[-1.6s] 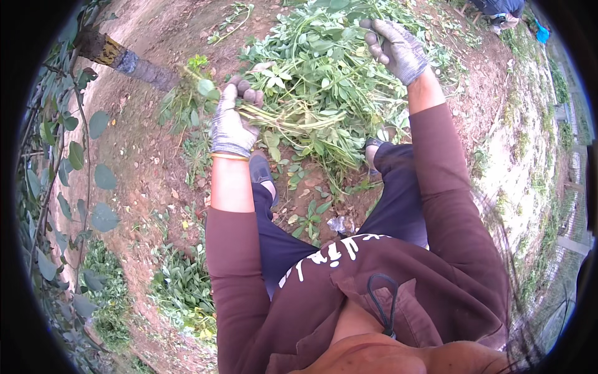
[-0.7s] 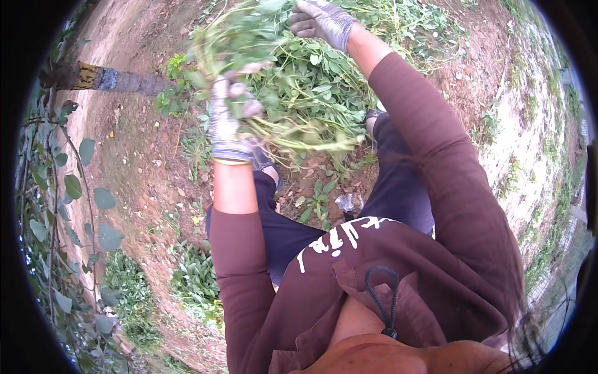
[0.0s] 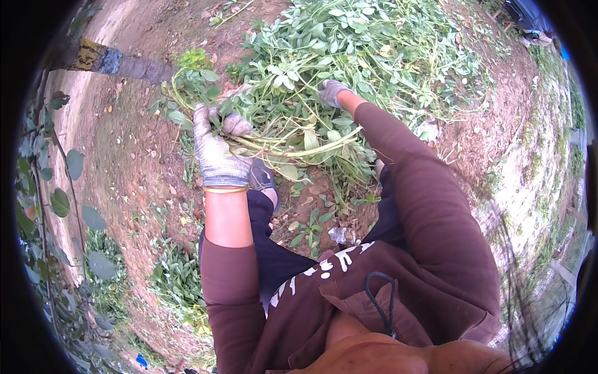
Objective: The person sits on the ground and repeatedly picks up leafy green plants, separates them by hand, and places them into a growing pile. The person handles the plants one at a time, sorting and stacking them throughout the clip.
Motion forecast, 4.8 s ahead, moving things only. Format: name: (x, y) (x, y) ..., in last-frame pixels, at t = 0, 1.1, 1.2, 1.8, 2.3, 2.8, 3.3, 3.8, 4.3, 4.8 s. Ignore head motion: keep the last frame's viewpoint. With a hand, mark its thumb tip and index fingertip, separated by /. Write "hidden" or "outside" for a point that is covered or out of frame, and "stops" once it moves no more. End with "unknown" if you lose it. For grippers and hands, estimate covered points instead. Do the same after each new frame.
bunch of leafy green stems: (229, 131) (219, 135) (204, 127) (208, 147) (215, 140) (220, 141) (225, 137) (222, 144) (226, 149) (301, 178)
leafy green stem: hidden hidden hidden hidden hidden hidden hidden (299, 59) (360, 63) (300, 93)
left hand: (197, 105)/(215, 109) (205, 109)/(217, 100) (188, 115)/(199, 105) (177, 130)/(184, 122) (182, 121)/(190, 111) (190, 117)/(201, 109) (194, 114)/(203, 108) (192, 122)/(199, 114) (211, 122)/(223, 108) (294, 147)/(314, 131)
right hand: (318, 93)/(321, 87) (221, 142)/(230, 137) (222, 167)/(220, 147) (338, 82)/(356, 65) (350, 105)/(353, 94) (324, 149)/(326, 141) (340, 61)/(359, 55) (290, 70)/(292, 61) (380, 57)/(367, 46) (332, 88)/(324, 82)

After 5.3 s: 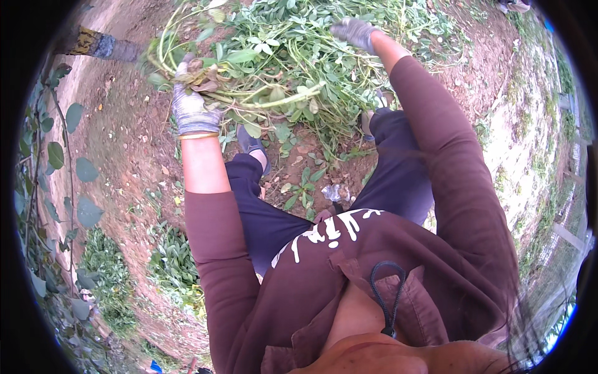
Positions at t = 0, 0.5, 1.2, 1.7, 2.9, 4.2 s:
bunch of leafy green stems: (207, 82) (188, 87) (201, 85) (205, 83) (180, 96) (213, 82)
left hand: (185, 64)/(193, 59) (158, 84)/(173, 69) (162, 75)/(179, 64) (170, 73)/(185, 64) (136, 92)/(149, 87) (190, 58)/(198, 51)
right hand: (328, 28)/(331, 27) (312, 82)/(308, 76) outside outside (365, 77)/(359, 76) outside

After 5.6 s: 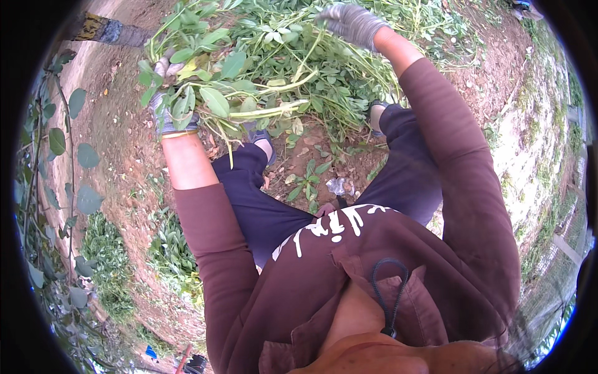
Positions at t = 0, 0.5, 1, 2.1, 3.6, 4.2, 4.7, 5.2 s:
bunch of leafy green stems: (201, 84) (264, 74) (245, 65) (185, 79) (202, 75) (219, 61) (242, 59) (218, 60)
leafy green stem: hidden hidden hidden (342, 61) outside outside hidden hidden
left hand: (160, 63)/(173, 51) (231, 35)/(254, 33) (211, 36)/(228, 27) (141, 73)/(154, 71) (162, 64)/(173, 63) (192, 45)/(202, 44) (225, 35)/(239, 29) (199, 41)/(212, 29)
right hand: (320, 28)/(319, 18) (273, 30)/(267, 19) (278, 19)/(278, 13) (332, 54)/(337, 62) outside outside (279, 48)/(258, 31) (273, 39)/(256, 25)

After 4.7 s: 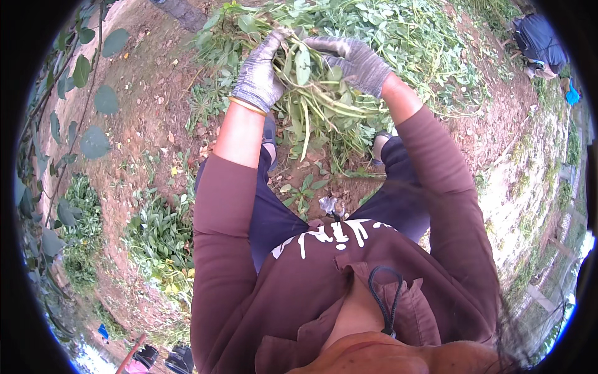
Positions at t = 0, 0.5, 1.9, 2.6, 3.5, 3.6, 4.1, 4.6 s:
bunch of leafy green stems: (285, 61) (262, 56) (237, 63) (266, 59) (295, 64) (272, 69) (202, 78) (181, 110)
left hand: (276, 35)/(289, 33) (251, 32)/(264, 25) (199, 44)/(217, 42) (259, 34)/(267, 37) (318, 66)/(313, 52) (285, 53)/(287, 45) (161, 55)/(171, 54) (142, 75)/(153, 82)
right hand: (321, 61)/(307, 41) (327, 51)/(308, 34) (398, 29)/(392, 31) outside (331, 8)/(304, 7) (329, 8)/(313, 6) (362, 136)/(368, 131) (317, 88)/(320, 79)

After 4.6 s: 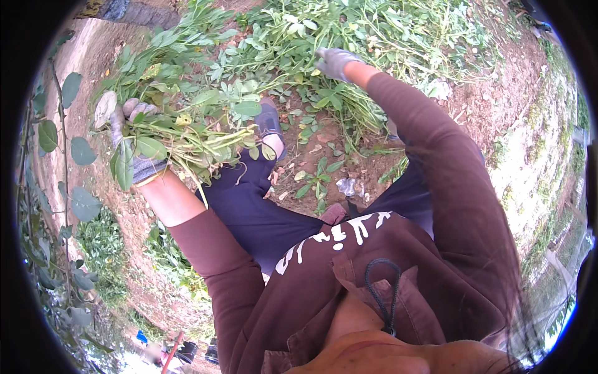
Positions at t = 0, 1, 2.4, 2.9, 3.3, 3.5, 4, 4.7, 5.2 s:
bunch of leafy green stems: (168, 126) (263, 73) (339, 101) (330, 110) (355, 86) (334, 71) (298, 29) (150, 326) (189, 259)
left hand: (113, 103)/(128, 107) (266, 56)/(289, 51) (307, 191)/(288, 156) (207, 114)/(184, 98) (336, 165)/(283, 115) (359, 154)/(320, 109) (280, 157)/(250, 120) (140, 335)/(136, 333) (211, 271)/(205, 270)
right hand: (320, 65)/(322, 55) (322, 105)/(322, 108) (362, 190)/(356, 155) (368, 211)/(356, 172) (378, 126)/(369, 107) (345, 142)/(340, 119) (354, 153)/(351, 116) (373, 113)/(367, 98) (410, 116)/(405, 101)

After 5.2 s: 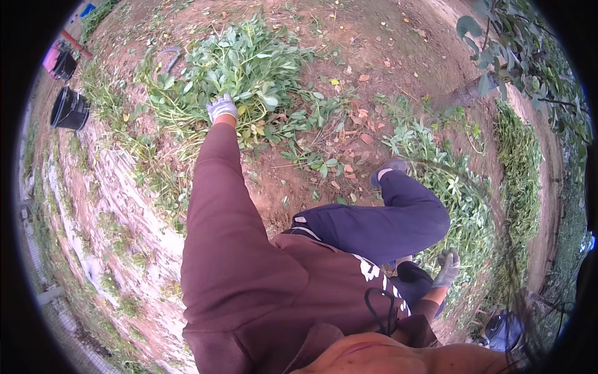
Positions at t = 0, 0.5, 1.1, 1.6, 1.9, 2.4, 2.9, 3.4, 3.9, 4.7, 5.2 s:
bunch of leafy green stems: (234, 75) (291, 83) stops
long leafy green stem: hidden hidden hidden hidden hidden hidden hidden (447, 213) (494, 212) (487, 161) (485, 158)
left hand: (227, 103)/(223, 94) (331, 115)/(325, 90) (418, 361)/(446, 360) outside (415, 369)/(431, 368) (500, 235)/(506, 233) (474, 202)/(477, 193) (473, 195)/(475, 186) (491, 224)/(484, 223) (495, 158)/(497, 160) (493, 151)/(494, 153)
right hand: (450, 252)/(452, 248) (417, 252)/(419, 248) (392, 253)/(394, 248) (392, 250)/(394, 245) (392, 249)/(393, 246) (394, 249)/(396, 243) (412, 217)/(413, 218) (444, 209)/(446, 205) (503, 206)/(504, 198) (436, 213)/(432, 218) (450, 209)/(445, 209)

